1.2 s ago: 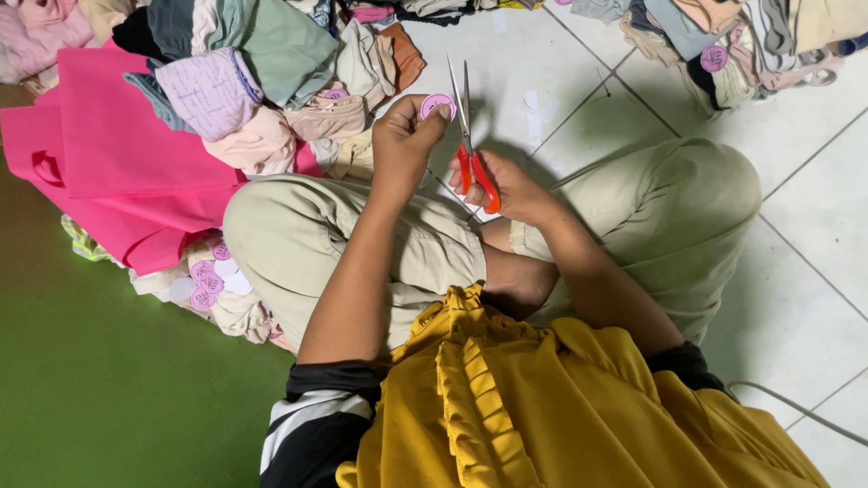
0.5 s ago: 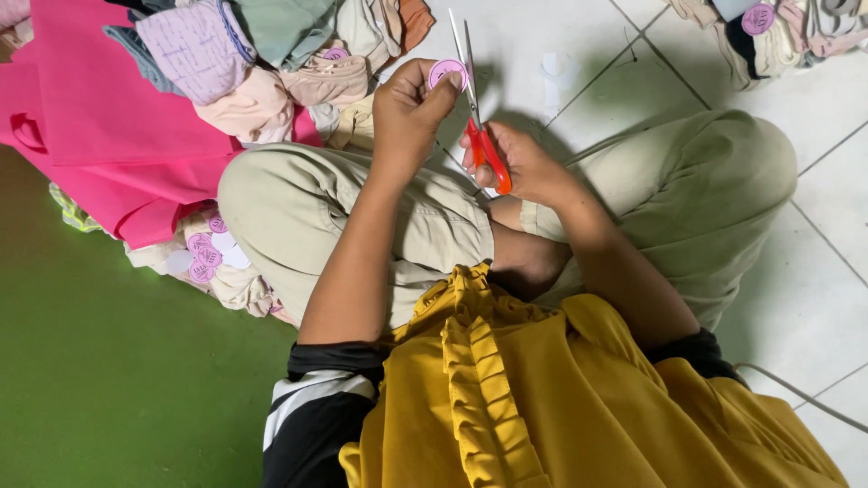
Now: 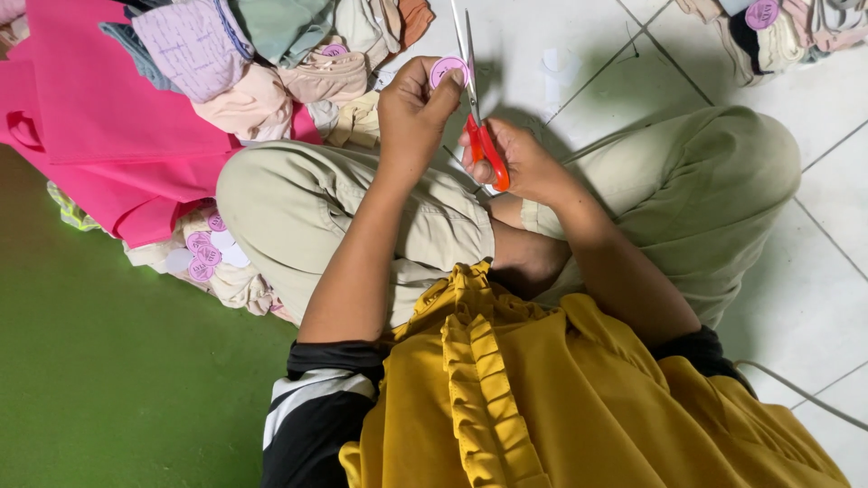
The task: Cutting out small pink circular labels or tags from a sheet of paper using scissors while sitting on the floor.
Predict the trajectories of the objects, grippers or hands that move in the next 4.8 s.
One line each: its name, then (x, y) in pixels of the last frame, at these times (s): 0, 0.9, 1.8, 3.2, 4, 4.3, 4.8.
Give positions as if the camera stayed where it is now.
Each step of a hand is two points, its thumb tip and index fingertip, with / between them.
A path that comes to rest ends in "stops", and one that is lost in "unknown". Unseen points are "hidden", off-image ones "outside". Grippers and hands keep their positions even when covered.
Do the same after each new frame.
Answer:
red-handled scissors: (476, 115) (476, 115) (475, 113) (498, 122) (343, 140) (346, 130) (355, 122)
pink round paper label: (449, 75) (448, 75) (446, 73) (454, 166) hidden hidden hidden
left hand: (454, 77)/(454, 86) (453, 77)/(457, 83) (452, 75)/(456, 82) (445, 167)/(453, 165) (198, 236)/(182, 227) (254, 192)/(204, 187) (205, 200)/(209, 209)
right hand: (469, 163)/(463, 146) (466, 164)/(467, 145) (467, 159)/(472, 146) (462, 178)/(464, 153) (338, 190)/(346, 167) (339, 178)/(349, 161) (346, 170)/(359, 152)

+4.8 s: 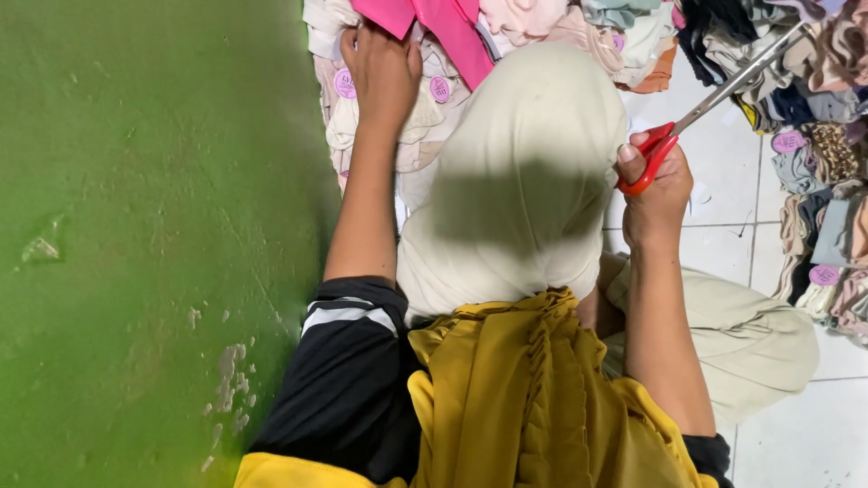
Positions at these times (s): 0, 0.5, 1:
red-handled scissors: (681, 125) (680, 125) (682, 93)
left hand: (415, 42)/(406, 51) (461, 114)/(448, 71) (393, 62)/(374, 39)
right hand: (624, 147)/(638, 144) (625, 147)/(639, 143) (619, 122)/(641, 113)

